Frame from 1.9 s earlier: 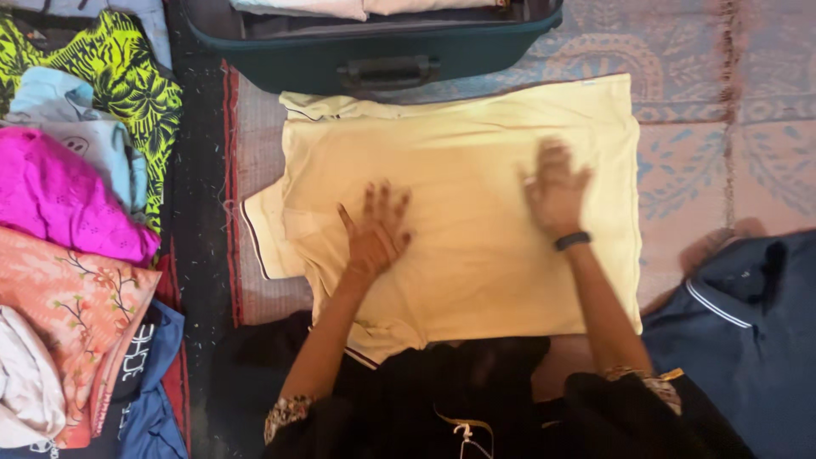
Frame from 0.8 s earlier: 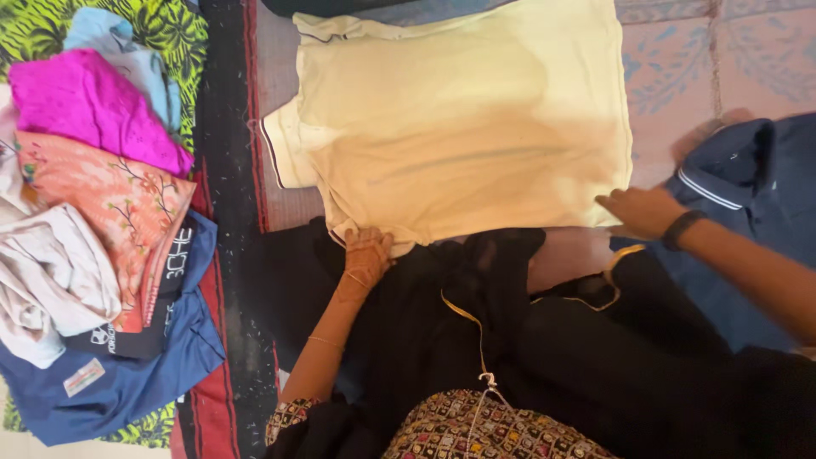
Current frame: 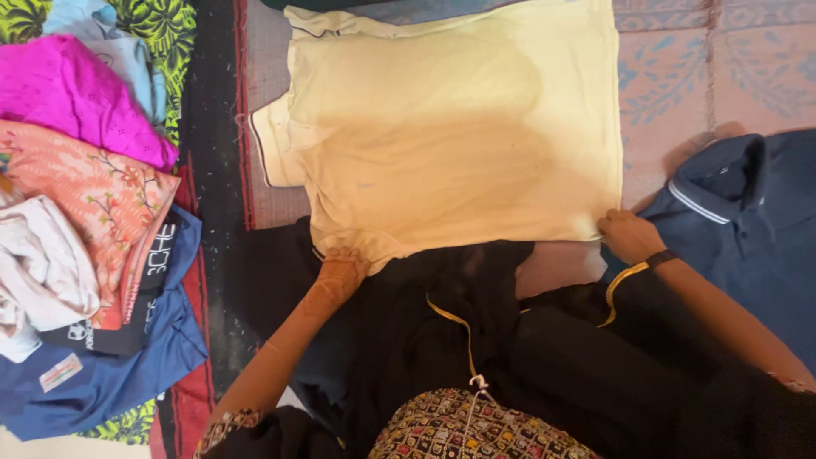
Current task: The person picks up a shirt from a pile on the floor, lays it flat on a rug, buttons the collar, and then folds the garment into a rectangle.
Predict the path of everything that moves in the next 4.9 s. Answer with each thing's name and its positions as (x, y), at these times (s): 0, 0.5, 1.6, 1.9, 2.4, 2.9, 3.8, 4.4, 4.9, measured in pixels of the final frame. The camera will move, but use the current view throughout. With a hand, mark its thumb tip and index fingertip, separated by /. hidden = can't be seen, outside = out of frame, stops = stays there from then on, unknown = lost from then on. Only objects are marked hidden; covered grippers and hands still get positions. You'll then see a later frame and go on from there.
pale yellow polo shirt: (453, 130) (440, 103) (457, 118) (454, 122) (444, 141) (439, 144) (445, 136) (444, 136) (461, 139)
left hand: (361, 268)/(362, 262) (333, 158)/(325, 151) (316, 194)/(302, 186) (327, 161)/(314, 143) (328, 125)/(331, 114) (320, 196)/(306, 183) (312, 211)/(302, 210) (317, 216)/(307, 214) (357, 210)/(346, 172)
right hand: (603, 237)/(605, 230) (619, 140)/(619, 139) (600, 183)/(608, 180) (593, 149)/(613, 137) (353, 142)/(338, 103) (347, 117)/(355, 117) (348, 125)/(353, 109) (334, 110)/(330, 98) (422, 149)/(426, 122)

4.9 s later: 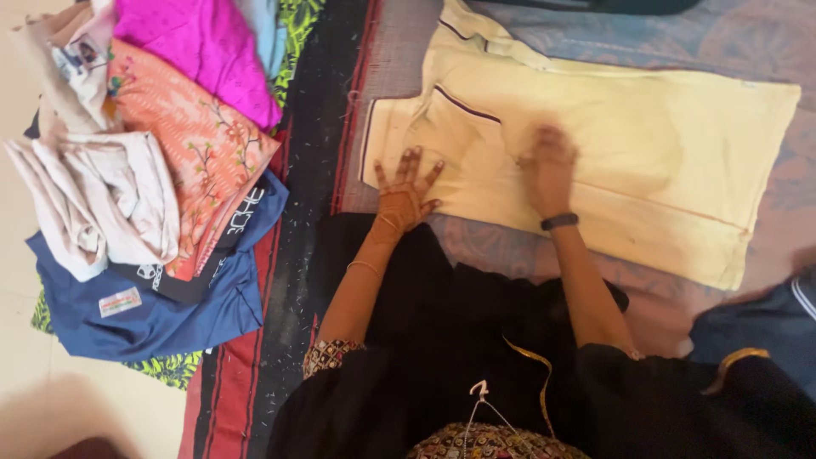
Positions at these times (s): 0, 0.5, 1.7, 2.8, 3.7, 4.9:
pale yellow polo shirt: (581, 156) (581, 156) (581, 156) (581, 156) (580, 150) (565, 150)
left hand: (441, 206)/(441, 162) (495, 217)/(505, 179) (589, 237)/(593, 202) (420, 214)/(418, 170) (449, 212)/(462, 177) (436, 154)/(431, 124)
right hand: (530, 157)/(543, 129) (590, 219)/(613, 185) (606, 237)/(625, 205) (675, 234)/(710, 204) (501, 133)/(502, 117) (465, 184)/(457, 173)

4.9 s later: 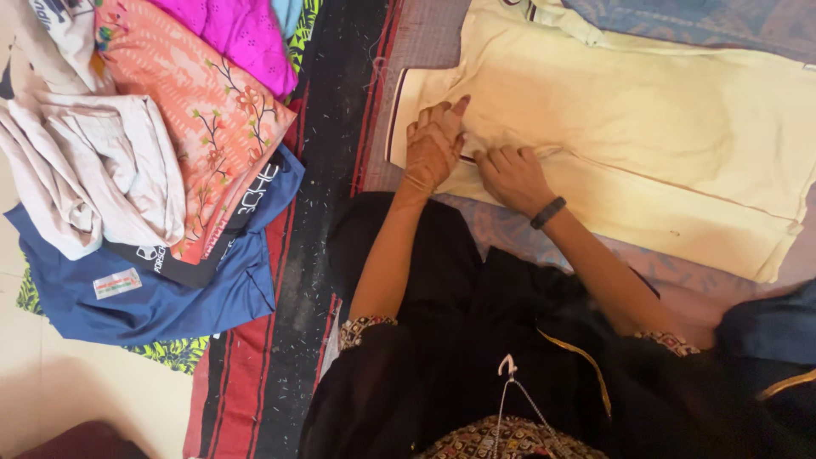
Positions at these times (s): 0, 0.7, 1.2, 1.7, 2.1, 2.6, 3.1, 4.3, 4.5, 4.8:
pale yellow polo shirt: (612, 138) (648, 142) (648, 142) (648, 142) (648, 142) (648, 142) (648, 142) (648, 142) (648, 142) (641, 118)
left hand: (456, 129)/(454, 93) (510, 180)/(518, 128) (528, 200)/(544, 155) (570, 215)/(588, 172) (631, 227)/(650, 185) (587, 219)/(577, 176) (674, 338)/(692, 290) (503, 117)/(482, 105) outside outside
right hand: (488, 168)/(481, 154) (543, 182)/(575, 149) (698, 232)/(745, 213) (658, 231)/(694, 198) (634, 230)/(666, 195) (722, 235)/(777, 213) (599, 200)/(632, 167) (808, 187)/outside outside outside

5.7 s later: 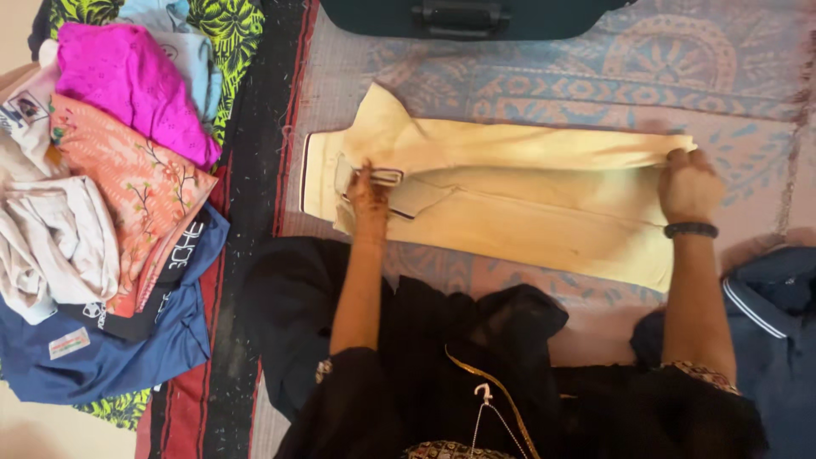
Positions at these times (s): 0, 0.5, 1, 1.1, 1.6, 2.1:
pale yellow polo shirt: (504, 194) (517, 199) (523, 193) (523, 192) (524, 192) (529, 200)
left hand: (369, 161)/(365, 155) (401, 214)/(387, 205) (384, 235)/(379, 230) (383, 230)/(371, 226) (415, 236)/(419, 217) (407, 236)/(398, 219)
right hand: (672, 166)/(672, 165) (676, 183)/(673, 176) (671, 208)/(672, 201) (673, 206)/(674, 198) (681, 199)/(681, 193) (682, 224)/(681, 213)

